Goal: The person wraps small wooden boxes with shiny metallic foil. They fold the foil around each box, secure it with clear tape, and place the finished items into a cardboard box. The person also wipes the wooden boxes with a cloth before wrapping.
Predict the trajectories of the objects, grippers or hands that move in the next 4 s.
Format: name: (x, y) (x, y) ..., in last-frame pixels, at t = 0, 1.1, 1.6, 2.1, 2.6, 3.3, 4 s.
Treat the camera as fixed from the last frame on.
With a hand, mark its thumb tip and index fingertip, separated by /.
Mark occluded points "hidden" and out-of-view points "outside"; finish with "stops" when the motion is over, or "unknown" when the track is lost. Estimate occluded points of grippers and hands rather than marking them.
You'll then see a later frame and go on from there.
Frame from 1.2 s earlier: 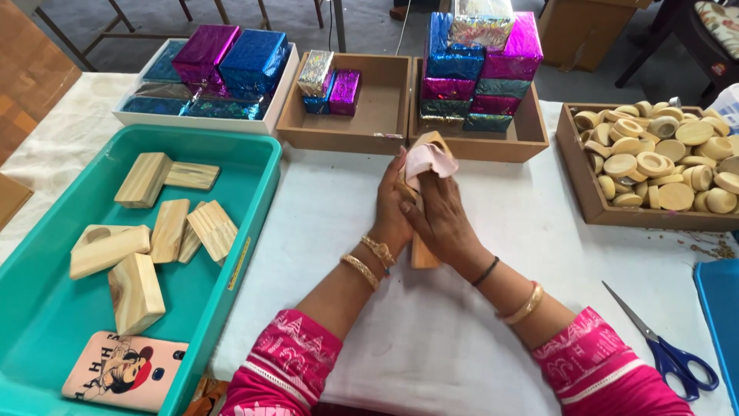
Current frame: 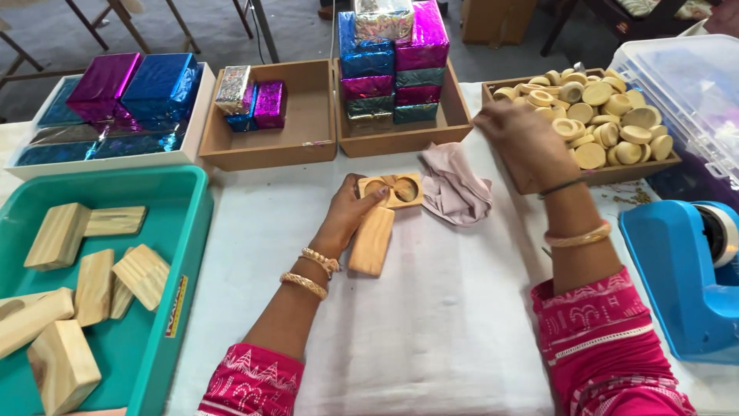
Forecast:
pale pink cloth: (455, 187) (455, 187) (455, 203) (380, 185) (419, 196) (476, 211) (476, 211)
small round wooden cup: hidden (418, 154) (376, 181) (377, 183) (379, 185) (406, 181) (405, 180)
left hand: (382, 183)/(375, 184) (398, 183)/(398, 167) (390, 190)/(381, 154) (397, 194)/(371, 154) (396, 196)/(377, 150) (407, 214)/(377, 155) (389, 213)/(379, 171)
right hand: (475, 126)/(484, 126) (423, 161)/(423, 151) (444, 204)/(432, 172) (381, 205)/(369, 182) (409, 195)/(401, 178) (415, 184)/(409, 178) (504, 118)/(506, 108)

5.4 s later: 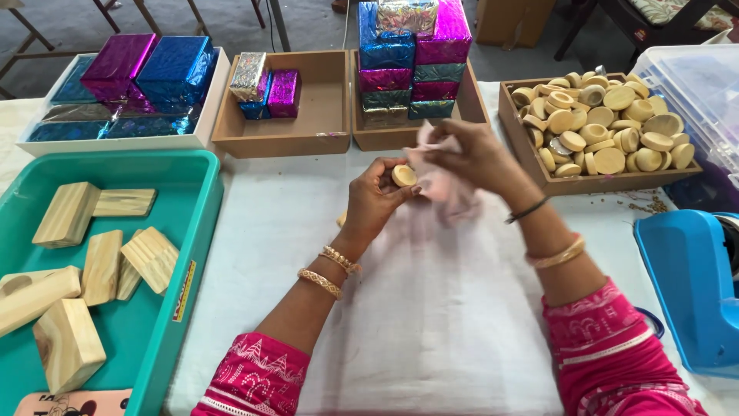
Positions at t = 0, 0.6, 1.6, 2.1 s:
wooden box with swivel lid: hidden (403, 184) (392, 187) (379, 181)
pale pink cloth: (442, 179) (480, 193) (502, 254) (502, 254)
small round wooden cup: (403, 174) (379, 163) (387, 175) hidden
left hand: (418, 187)/(408, 163) (396, 175)/(384, 153) (376, 206)/(358, 169) (379, 187)/(351, 166)
right hand: (426, 166)/(429, 150) (450, 170)/(456, 164) (411, 203)/(415, 168) (398, 218)/(403, 192)

